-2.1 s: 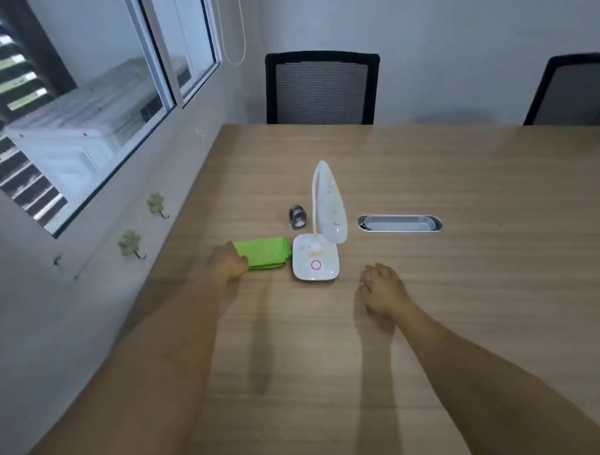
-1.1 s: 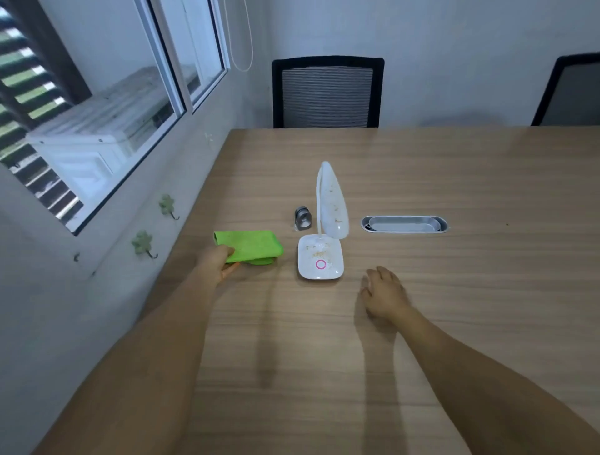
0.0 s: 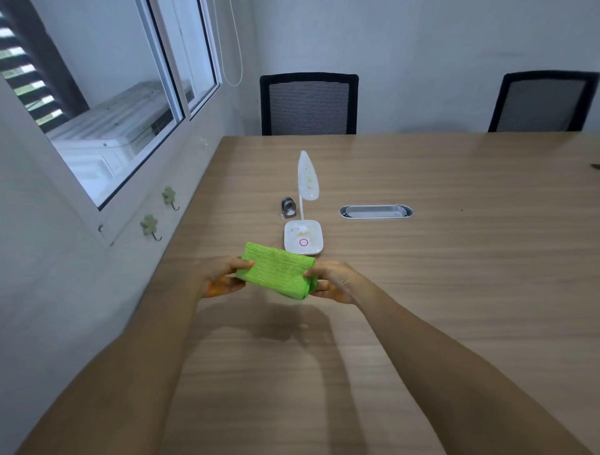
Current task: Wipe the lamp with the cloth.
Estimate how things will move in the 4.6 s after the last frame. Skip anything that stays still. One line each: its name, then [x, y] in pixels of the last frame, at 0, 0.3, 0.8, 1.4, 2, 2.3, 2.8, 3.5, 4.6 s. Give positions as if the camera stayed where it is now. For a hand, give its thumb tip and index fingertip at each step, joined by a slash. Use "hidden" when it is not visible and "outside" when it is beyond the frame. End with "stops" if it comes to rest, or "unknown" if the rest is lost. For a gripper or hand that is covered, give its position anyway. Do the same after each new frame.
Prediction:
green cloth: [278, 270] [293, 270] [304, 264] [310, 262] [340, 241] [356, 179] [314, 167] [319, 165] [317, 210]
left hand: [255, 264]/[255, 260] [266, 278]/[264, 274] [288, 277]/[286, 274] [288, 284]/[289, 281] [282, 213]/[278, 219] [293, 142]/[289, 143] [304, 158]/[307, 153] stops
right hand: [303, 278]/[304, 270] [320, 253]/[318, 254] [311, 265]/[314, 256] [322, 246]/[318, 252] [342, 242]/[340, 226] [367, 183]/[355, 159] [348, 178]/[324, 162] [352, 172]/[329, 159] [343, 219]/[315, 209]

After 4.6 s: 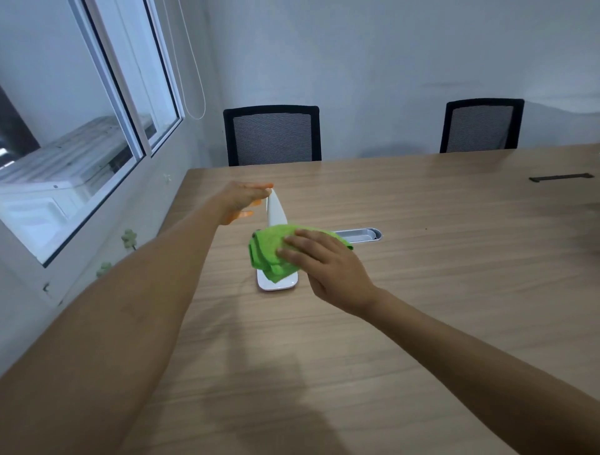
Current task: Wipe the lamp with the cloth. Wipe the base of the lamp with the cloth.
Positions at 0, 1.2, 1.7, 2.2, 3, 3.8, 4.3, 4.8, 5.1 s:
green cloth: [286, 250] [297, 292] [309, 251] [286, 250] [273, 271] [276, 292] [267, 275] [257, 268] [268, 283]
left hand: [272, 194]/[274, 188] [250, 223]/[253, 239] [234, 328]/[224, 312] stops
right hand: [313, 257]/[284, 249] [318, 282]/[297, 280] [323, 257]/[320, 248] [302, 259]/[292, 249] [293, 280]/[280, 272] [291, 303]/[280, 298] [269, 289]/[270, 293] [270, 283]/[265, 278] [270, 292]/[268, 296]

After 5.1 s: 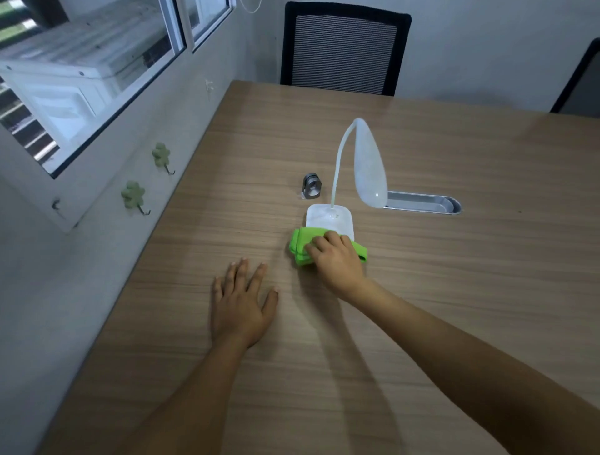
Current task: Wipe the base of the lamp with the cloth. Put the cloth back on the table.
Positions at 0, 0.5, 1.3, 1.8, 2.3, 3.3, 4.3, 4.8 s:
green cloth: [319, 245] [339, 216] [366, 234] [373, 248] [360, 263] [346, 207] [253, 205] [265, 218]
right hand: [321, 256]/[315, 258] [344, 220]/[341, 225] [378, 245]/[369, 228] [377, 262]/[363, 251] [364, 282]/[346, 256] [363, 225]/[356, 214] [267, 219]/[263, 219] [260, 233]/[260, 211]

